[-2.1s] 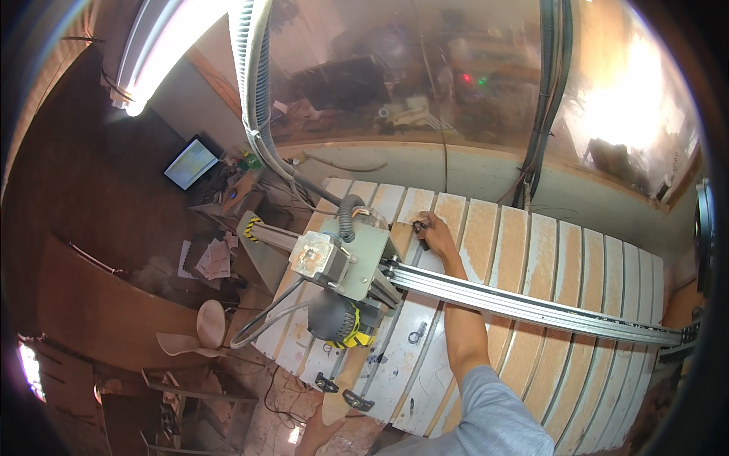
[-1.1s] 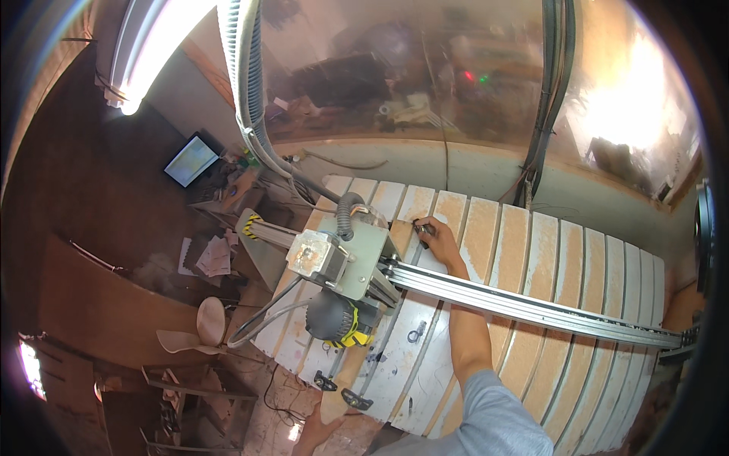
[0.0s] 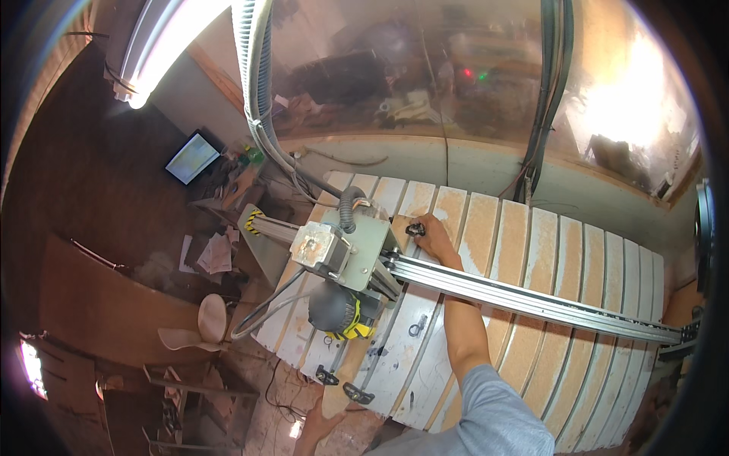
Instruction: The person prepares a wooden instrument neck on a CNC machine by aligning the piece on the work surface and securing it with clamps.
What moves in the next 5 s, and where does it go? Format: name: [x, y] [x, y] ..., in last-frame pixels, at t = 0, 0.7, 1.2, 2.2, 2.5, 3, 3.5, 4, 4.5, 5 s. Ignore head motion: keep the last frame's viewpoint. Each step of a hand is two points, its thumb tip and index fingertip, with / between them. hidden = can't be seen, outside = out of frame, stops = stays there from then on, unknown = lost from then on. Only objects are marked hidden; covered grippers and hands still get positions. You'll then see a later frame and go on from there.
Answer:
left hand: [345, 415]/[327, 398] [345, 415]/[329, 396] [345, 413]/[330, 396] [352, 414]/[333, 392] [352, 415]/[333, 393] [355, 410]/[339, 391] [313, 402]/[318, 395] [297, 366]/[302, 361] [352, 275]/[352, 258] [409, 245]/[397, 218]
right hand: [415, 240]/[413, 226] [410, 235]/[417, 219] [421, 235]/[420, 226] [430, 228]/[426, 219] [432, 228]/[434, 216] [456, 327]/[464, 311] [399, 390]/[406, 383] [385, 411]/[392, 410] [367, 428]/[376, 424] [336, 430]/[360, 435]

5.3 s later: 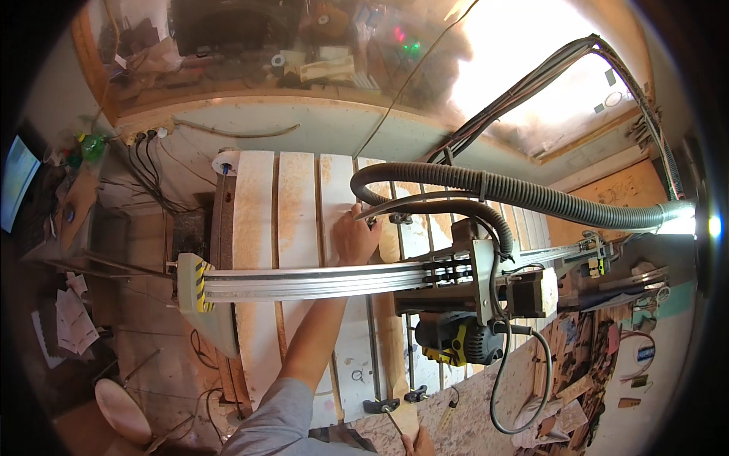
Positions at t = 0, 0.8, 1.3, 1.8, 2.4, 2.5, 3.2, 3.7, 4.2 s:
left hand: [375, 221]/[361, 205] [371, 232]/[365, 215] [368, 241]/[357, 239] [368, 242]/[361, 207] [366, 229]/[362, 207] [366, 227]/[368, 208] [381, 230]/[384, 213] [372, 229]/[359, 216] [375, 229]/[373, 223]

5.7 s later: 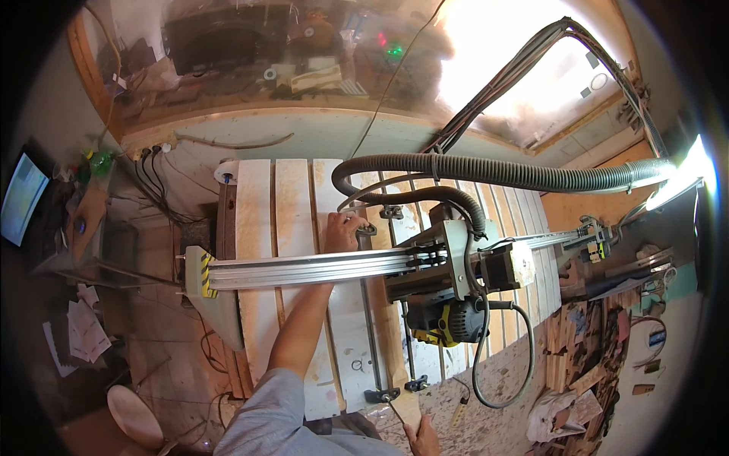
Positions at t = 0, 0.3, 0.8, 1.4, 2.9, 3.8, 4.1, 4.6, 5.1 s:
left hand: [360, 224]/[365, 223] [357, 231]/[360, 210] [351, 229]/[358, 206] [366, 233]/[361, 220] [359, 232]/[355, 224] [354, 228]/[350, 217] stops
right hand: [405, 427]/[423, 411] [406, 426]/[424, 411] [385, 399]/[383, 380] [369, 230]/[378, 220] [355, 229]/[367, 229] [356, 224]/[365, 236] [356, 227]/[366, 224] [357, 218]/[367, 229] [355, 225]/[366, 225]

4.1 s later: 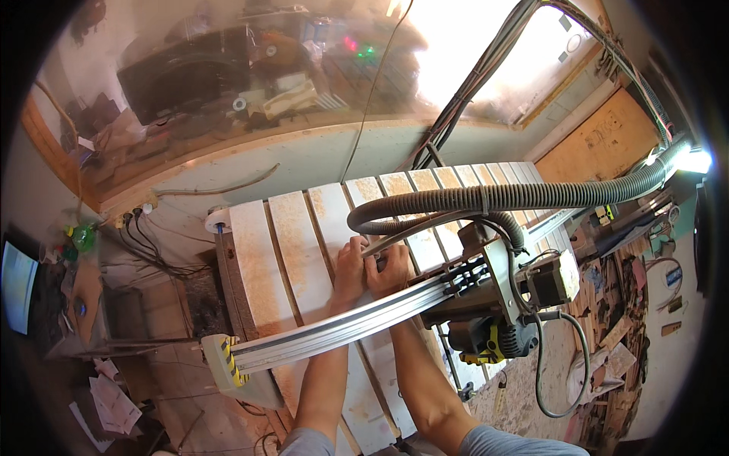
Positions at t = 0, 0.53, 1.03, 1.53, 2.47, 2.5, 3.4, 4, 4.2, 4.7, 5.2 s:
left hand: [371, 255]/[364, 245] [371, 249]/[365, 246] [366, 247]/[362, 241] [372, 255]/[360, 239] [355, 396]/[352, 390] [356, 401]/[352, 395] [384, 397]/[385, 381] [381, 413]/[380, 394] [384, 423]/[381, 404] [349, 448]/[340, 443] outside
right hand: [371, 252]/[381, 247] [370, 242]/[383, 252] [369, 250]/[380, 247] [376, 400]/[375, 385] [473, 400]/[472, 391] [473, 400]/[473, 390] [494, 384]/[480, 381] [484, 388]/[468, 388] [484, 385]/[468, 387] [481, 380]/[467, 384] [456, 407]/[458, 405]

